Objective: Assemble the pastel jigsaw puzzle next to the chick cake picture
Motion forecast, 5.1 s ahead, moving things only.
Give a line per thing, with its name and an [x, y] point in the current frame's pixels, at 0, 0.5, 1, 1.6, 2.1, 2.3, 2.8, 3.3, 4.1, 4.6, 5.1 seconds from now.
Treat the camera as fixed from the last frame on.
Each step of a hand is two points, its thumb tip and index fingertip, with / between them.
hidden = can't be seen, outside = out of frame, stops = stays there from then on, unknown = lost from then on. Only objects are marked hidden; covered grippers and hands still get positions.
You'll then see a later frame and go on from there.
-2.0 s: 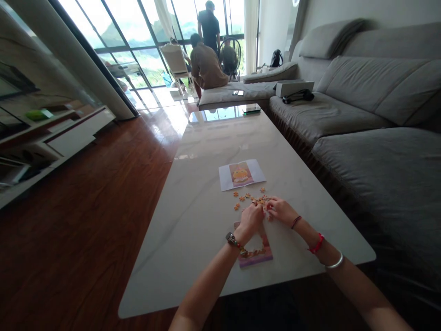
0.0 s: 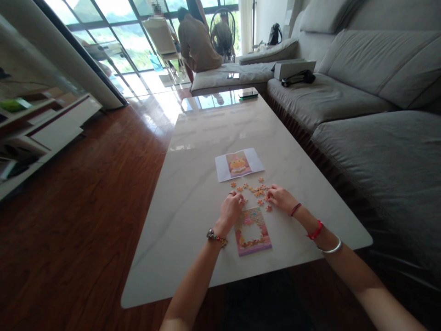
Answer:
small pastel jigsaw piece: [243, 200] [254, 223] [255, 230] [252, 232] [251, 235] [252, 237] stops
small pink-orange jigsaw piece: hidden hidden hidden hidden hidden hidden hidden [262, 204] [257, 198] [249, 229] [249, 231]
left hand: [244, 201]/[244, 201] [253, 224]/[254, 223] [251, 236]/[253, 232] [248, 239]/[252, 238] [253, 242]/[253, 240] [253, 242]/[254, 241] [252, 249]/[256, 241] [242, 236]/[246, 228] [255, 203]/[258, 200] [247, 235]/[249, 233] [245, 234]/[249, 233]
right hand: [269, 200]/[269, 200] [266, 206]/[262, 204] [263, 232]/[258, 234] [256, 234]/[253, 237] [256, 235]/[255, 238] [256, 239]/[256, 241] [259, 246]/[254, 243] [283, 218]/[276, 215] [261, 203]/[259, 202] [251, 234]/[250, 233] [255, 229]/[250, 231]

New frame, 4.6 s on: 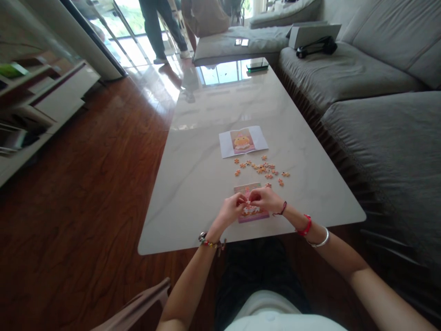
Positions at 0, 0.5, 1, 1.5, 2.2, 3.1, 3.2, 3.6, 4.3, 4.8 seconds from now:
right hand: [250, 204]/[249, 204] [254, 202]/[249, 203] [253, 201]/[251, 203] [254, 201]/[252, 205] [256, 214]/[251, 208] [259, 210]/[253, 207] [268, 202]/[261, 199] [280, 192]/[275, 183] [254, 209]/[253, 210] [251, 208]/[248, 208]

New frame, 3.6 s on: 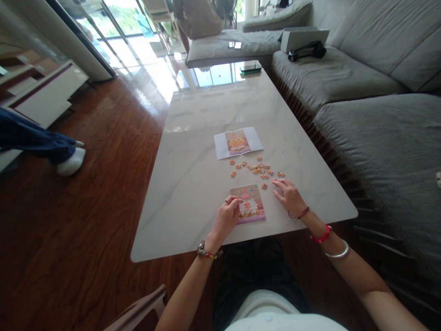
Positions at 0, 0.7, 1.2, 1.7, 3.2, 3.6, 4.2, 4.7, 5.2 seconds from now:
small pink-orange jigsaw piece: [245, 202] [248, 202] [243, 200] [242, 159] [249, 198] [249, 191] [250, 200] [249, 200] [250, 179]
left hand: [237, 206]/[244, 203] [245, 208]/[247, 206] [242, 209]/[242, 203] [243, 160]/[242, 161] [248, 198]/[249, 201] [247, 192]/[248, 194] [249, 201]/[250, 204] [248, 201]/[249, 204] [243, 183]/[246, 179]
right hand: [275, 191]/[271, 183] [250, 209]/[249, 210] [247, 209]/[244, 209] [243, 162]/[243, 161] [249, 200]/[249, 201] [250, 193]/[249, 194] [251, 203]/[250, 203] [250, 202]/[249, 204] [252, 179]/[251, 180]

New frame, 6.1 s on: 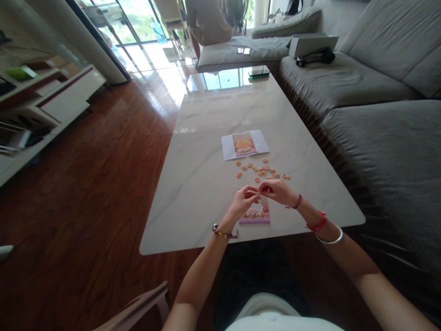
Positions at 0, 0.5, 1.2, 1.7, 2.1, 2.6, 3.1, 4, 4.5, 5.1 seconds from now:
small orange jigsaw piece: [259, 191] [257, 205] [258, 208] [260, 208] [259, 210] [259, 211] [259, 209] [259, 206] [260, 206] [258, 154]
left hand: [261, 196]/[259, 193] [249, 222]/[254, 215] [253, 229]/[258, 215] [253, 226]/[260, 213] [255, 226]/[261, 215] [252, 224]/[259, 214] [250, 224]/[252, 214] [259, 230]/[263, 218] [259, 230]/[264, 219] [240, 159]/[241, 164]
right hand: [260, 194]/[259, 194] [262, 206]/[256, 209] [262, 207]/[258, 211] [261, 208]/[261, 211] [261, 221]/[257, 214] [263, 221]/[259, 217] [263, 219]/[258, 208] [260, 209]/[259, 208] [263, 208]/[259, 209] [255, 153]/[253, 148]

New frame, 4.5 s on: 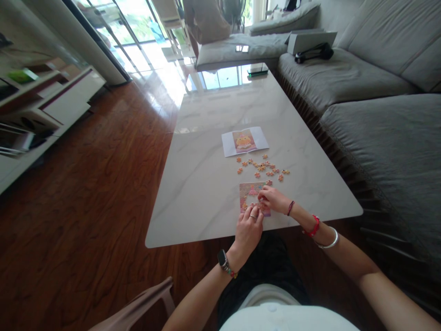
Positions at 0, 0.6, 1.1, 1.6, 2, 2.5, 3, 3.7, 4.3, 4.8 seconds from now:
partly assembled pastel jigsaw puzzle: [255, 200] [255, 200] [255, 200] [255, 200] [255, 200] [255, 200] [255, 200] [255, 196] [252, 192] [250, 158]
small orange jigsaw piece: [260, 200] [257, 148] [260, 194] [261, 201] [260, 202] [257, 204] [264, 194] [264, 190] [262, 189] [256, 163]
left hand: [260, 222]/[264, 211] [240, 153]/[241, 158] [247, 194]/[248, 194] [259, 222]/[262, 211] [262, 223]/[265, 211] [261, 221]/[262, 212] [259, 222]/[262, 208] [268, 217]/[270, 205] [252, 210]/[253, 198] [247, 188]/[245, 178]
right hand: [263, 201]/[259, 201] [254, 147]/[253, 142] [262, 194]/[259, 194] [263, 205]/[261, 204] [260, 204]/[260, 204] [260, 205]/[258, 204] [265, 195]/[265, 194] [265, 190]/[263, 189] [263, 189]/[263, 188] [255, 165]/[255, 163]

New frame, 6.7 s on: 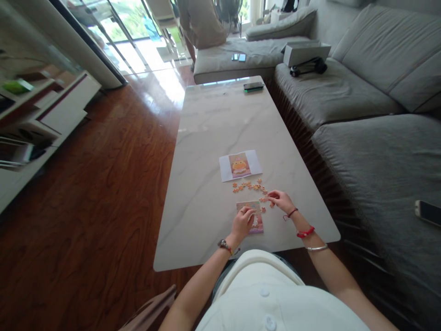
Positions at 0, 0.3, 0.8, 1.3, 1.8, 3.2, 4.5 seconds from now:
small pink jigsaw piece: [263, 210] [263, 210] [262, 203] [249, 219] [248, 220] [239, 179] [241, 194]
left hand: [253, 217]/[256, 212] [250, 208]/[252, 202] [238, 220]/[241, 216] [242, 230]/[243, 220] [242, 229]/[244, 220] [239, 181]/[240, 181] [236, 195]/[239, 194]
right hand: [268, 198]/[268, 196] [272, 199]/[269, 199] [263, 202]/[262, 202] [252, 219]/[251, 221] [252, 221]/[250, 222] [242, 180]/[243, 180] [245, 195]/[245, 194]

